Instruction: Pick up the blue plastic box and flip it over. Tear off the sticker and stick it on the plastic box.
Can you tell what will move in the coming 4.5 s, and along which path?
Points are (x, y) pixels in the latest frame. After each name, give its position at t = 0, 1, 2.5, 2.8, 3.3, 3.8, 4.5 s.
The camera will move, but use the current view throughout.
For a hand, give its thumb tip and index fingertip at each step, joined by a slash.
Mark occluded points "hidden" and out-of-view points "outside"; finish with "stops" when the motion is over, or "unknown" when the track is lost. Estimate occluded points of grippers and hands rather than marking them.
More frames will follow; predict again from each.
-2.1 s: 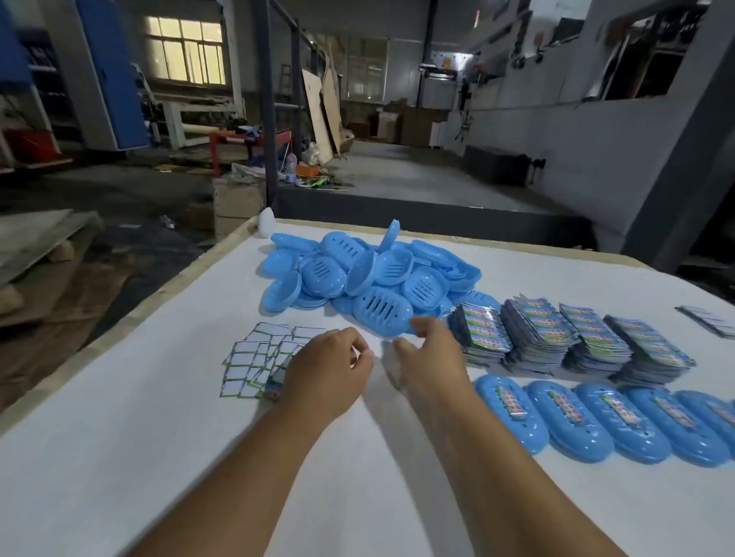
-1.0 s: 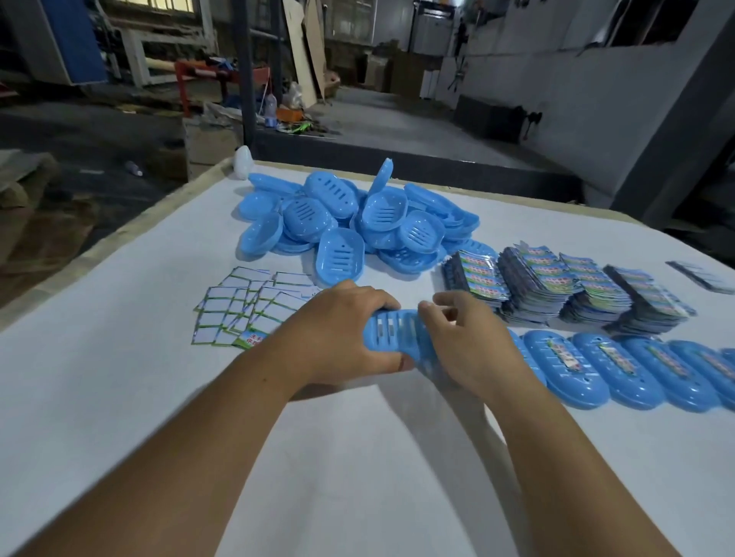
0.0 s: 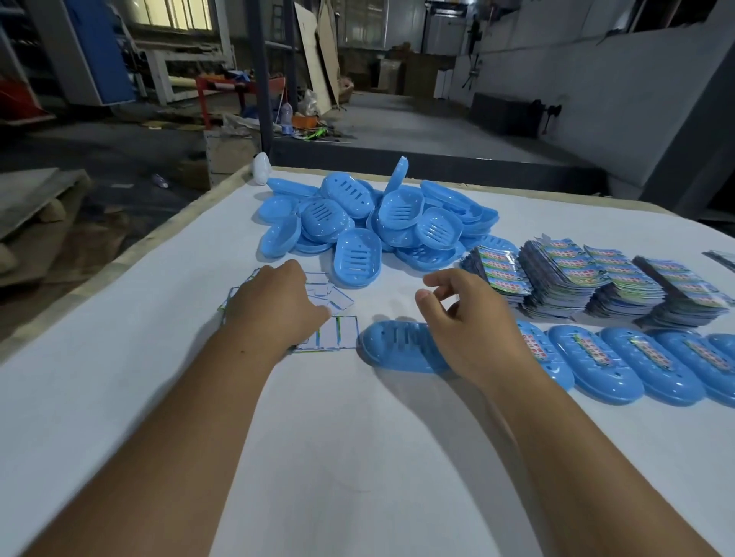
nearly empty white sticker sheet: (311, 311) (371, 290) (423, 253) (421, 257) (398, 262) (347, 284) (319, 288)
small colorful sticker: hidden (368, 318) (416, 285) (416, 287) (416, 283) (430, 279) (410, 290)
left hand: (324, 305)/(297, 285) (387, 263)/(388, 261) (403, 272)/(408, 286) (407, 273)/(413, 286) (367, 274)/(353, 296) (329, 270)/(309, 288) (412, 284)/(410, 295)
right hand: (421, 288)/(423, 281) (374, 301)/(394, 294) (415, 275)/(420, 290) (419, 275)/(416, 292) (423, 281)/(426, 293) (437, 278)/(443, 289) (414, 281)/(418, 290)

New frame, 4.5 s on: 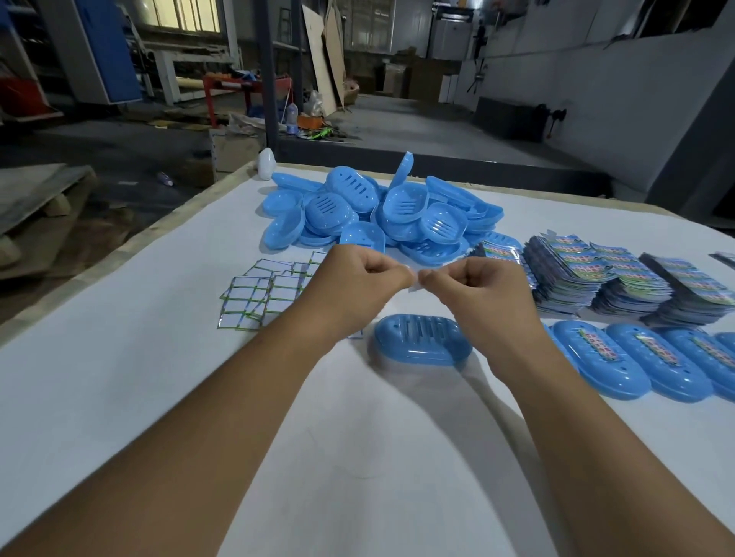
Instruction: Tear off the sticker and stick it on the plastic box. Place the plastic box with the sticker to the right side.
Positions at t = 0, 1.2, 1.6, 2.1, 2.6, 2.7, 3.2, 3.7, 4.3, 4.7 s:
blue slotted plastic soap box: (421, 340) (421, 340) (421, 340) (421, 340) (421, 340) (421, 340) (421, 340) (421, 340) (478, 333) (473, 332)
small colorful sticker: (415, 278) (421, 274) (425, 292) (421, 321) (422, 322) (422, 322) (421, 324) (623, 353) stops
left hand: (417, 273)/(414, 284) (406, 264)/(399, 276) (407, 285)/(391, 303) (410, 313)/(386, 327) (411, 317)/(392, 327) (412, 317)/(393, 329) (419, 315)/(385, 319) (396, 258)/(372, 284) (405, 273)/(381, 292) (406, 276)/(385, 295)
right hand: (419, 270)/(422, 279) (447, 260)/(450, 281) (442, 288)/(461, 313) (429, 317)/(461, 328) (429, 317)/(459, 329) (429, 318)/(460, 331) (419, 321)/(460, 338) (423, 306)/(437, 296) (450, 336)/(486, 319) (443, 335)/(474, 311)

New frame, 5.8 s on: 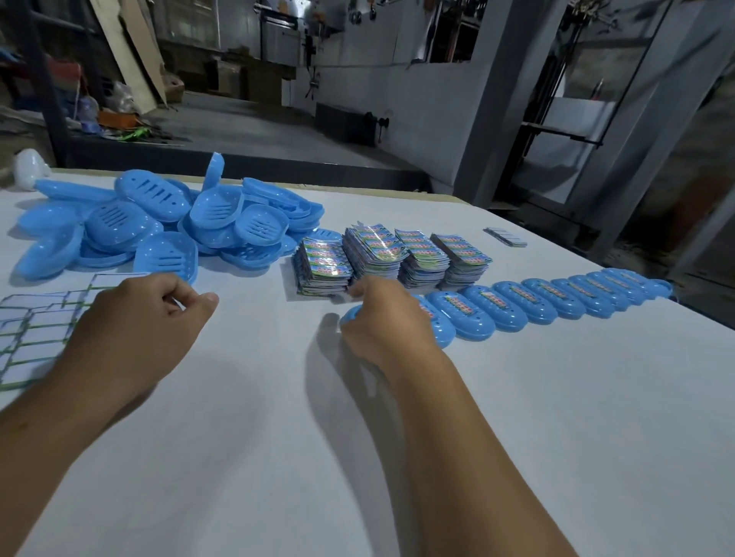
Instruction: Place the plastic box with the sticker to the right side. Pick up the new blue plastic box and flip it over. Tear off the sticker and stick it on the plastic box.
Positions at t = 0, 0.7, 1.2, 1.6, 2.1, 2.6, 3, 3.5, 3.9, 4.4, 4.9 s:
blue slotted plastic soap box: (356, 318) (390, 329) stops
blue slotted plastic soap box: (167, 256) (167, 256) (167, 256) (172, 264) (202, 292) (226, 336) (213, 340) stops
sheet of colorful stickers: hidden hidden hidden hidden (306, 249) (313, 249) (246, 258) (217, 285) (231, 297) (230, 308) (237, 314)
small colorful sticker: hidden hidden hidden hidden hidden hidden hidden (207, 252) (222, 263) (217, 269) (221, 274)
small colorful sticker: hidden hidden hidden hidden hidden hidden hidden (218, 274) (231, 286) (226, 293) (232, 301)
left hand: (215, 294)/(196, 317) (200, 300)/(176, 318) (150, 299)/(130, 278) (184, 304)/(146, 230) (221, 317)/(197, 250) (247, 352)/(244, 291) (210, 267)/(219, 298) (194, 276)/(201, 290) (189, 264)/(194, 282) (207, 269)/(214, 278) (211, 273)/(218, 284)
right hand: (346, 318)/(351, 293) (299, 295)/(296, 283) (194, 318)/(186, 272) (199, 283)/(200, 281) (254, 271)/(257, 293) (328, 280)/(330, 291) (282, 252)/(276, 257) (219, 249)/(242, 259) (250, 254)/(274, 254) (215, 273)/(211, 290) (227, 276)/(225, 294)

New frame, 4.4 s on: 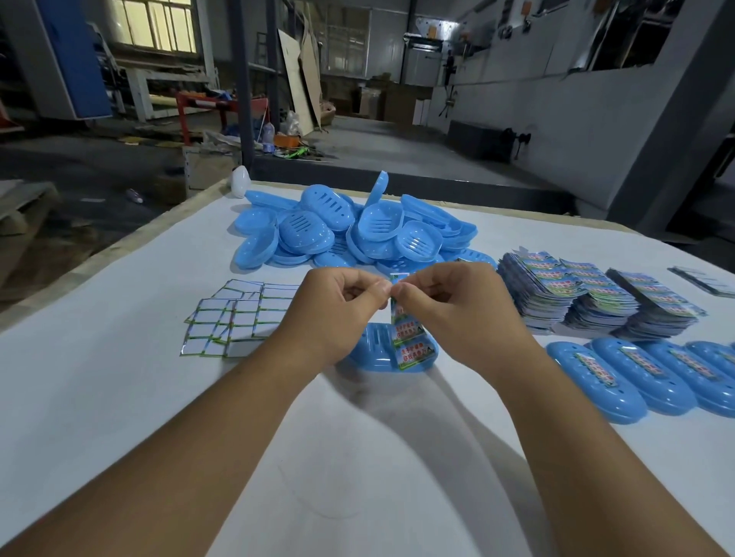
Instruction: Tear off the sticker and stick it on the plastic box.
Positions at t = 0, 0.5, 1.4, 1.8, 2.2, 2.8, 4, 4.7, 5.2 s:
sheet of colorful stickers: (409, 323) (412, 329) (312, 333) (298, 344) hidden hidden hidden hidden hidden
small colorful sticker: (399, 283) (401, 289) (421, 278) (409, 283) (391, 297) (385, 292) (388, 313) (388, 326) (386, 334)
left hand: (387, 280)/(394, 291) (391, 285)/(397, 297) (293, 278)/(287, 293) (305, 266)/(310, 273) (385, 288)/(389, 303) (369, 280)/(367, 303) (375, 300)/(363, 324) (380, 313)/(367, 330) (371, 320)/(358, 336)
right hand: (396, 286)/(394, 302) (407, 290)/(402, 307) (434, 277)/(430, 289) (425, 281)/(423, 296) (397, 293)/(399, 311) (407, 280)/(407, 299) (404, 304)/(413, 325) (396, 310)/(425, 339) (394, 320)/(422, 342)

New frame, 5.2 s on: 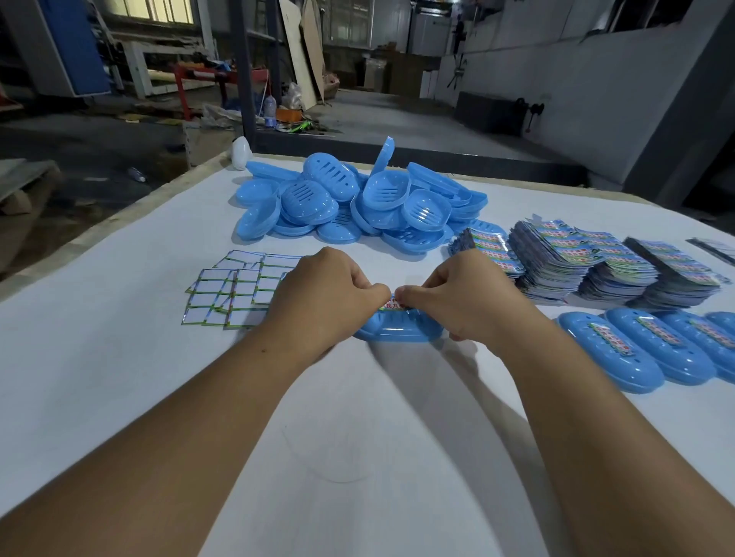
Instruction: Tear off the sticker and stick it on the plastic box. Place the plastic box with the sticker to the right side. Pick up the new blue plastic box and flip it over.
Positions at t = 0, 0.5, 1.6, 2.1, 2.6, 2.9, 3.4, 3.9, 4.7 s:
blue slotted plastic soap box: (399, 323) (399, 323) (395, 314) (505, 313) (560, 323) (584, 323) (611, 347) stops
blue slotted plastic soap box: (416, 240) (416, 240) (416, 240) (416, 240) (416, 240) (416, 240) (416, 240) (416, 240) (400, 269)
small colorful sticker: (393, 302) (399, 304) (399, 305) (499, 311) (536, 320) (559, 326) (598, 335) stops
left hand: (377, 289)/(364, 305) (386, 289)/(365, 298) (360, 252)/(350, 262) (372, 259)/(358, 272) (378, 267)/(363, 280) (381, 267)/(366, 281) (378, 271)/(359, 285) (378, 274)/(362, 287) (402, 300)/(375, 209)
right hand: (401, 289)/(430, 312) (399, 295)/(432, 313) (374, 341)/(375, 272) (477, 316)/(497, 297) (530, 326)/(543, 302) (551, 325)/(563, 297) (439, 287)/(440, 272) (395, 271)/(403, 266) (430, 242)/(418, 236)

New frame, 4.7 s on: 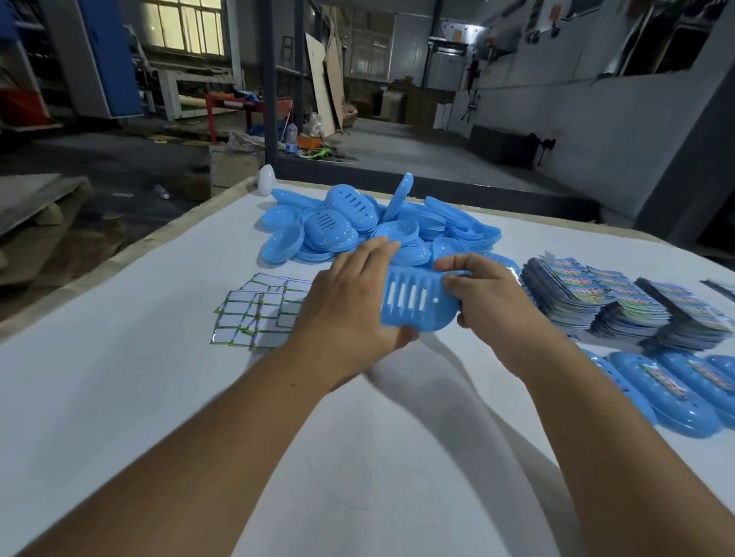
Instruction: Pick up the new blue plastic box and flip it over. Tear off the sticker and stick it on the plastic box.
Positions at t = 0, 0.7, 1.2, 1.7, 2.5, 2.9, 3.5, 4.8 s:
blue slotted plastic soap box: (416, 299) (419, 348) (410, 349) stops
sheet of colorful stickers: hidden (314, 313) (325, 310) (337, 307) (413, 299) (414, 306) (385, 307) hidden
small colorful sticker: hidden hidden hidden hidden (409, 285) (409, 287) (418, 291) (414, 301)
left hand: (418, 330)/(396, 242) (428, 378)/(439, 318) (389, 300)/(372, 286) (336, 284)/(340, 280) (389, 274)/(377, 260) (394, 279)/(382, 268) (350, 283)/(355, 277) (418, 303)/(420, 308)
right hand: (446, 276)/(435, 270) (411, 334)/(416, 318) (423, 297)/(431, 288) (422, 286)/(429, 279) (417, 274)/(435, 260) (401, 279)/(410, 307) (435, 282)/(442, 307) (421, 295)/(435, 315)

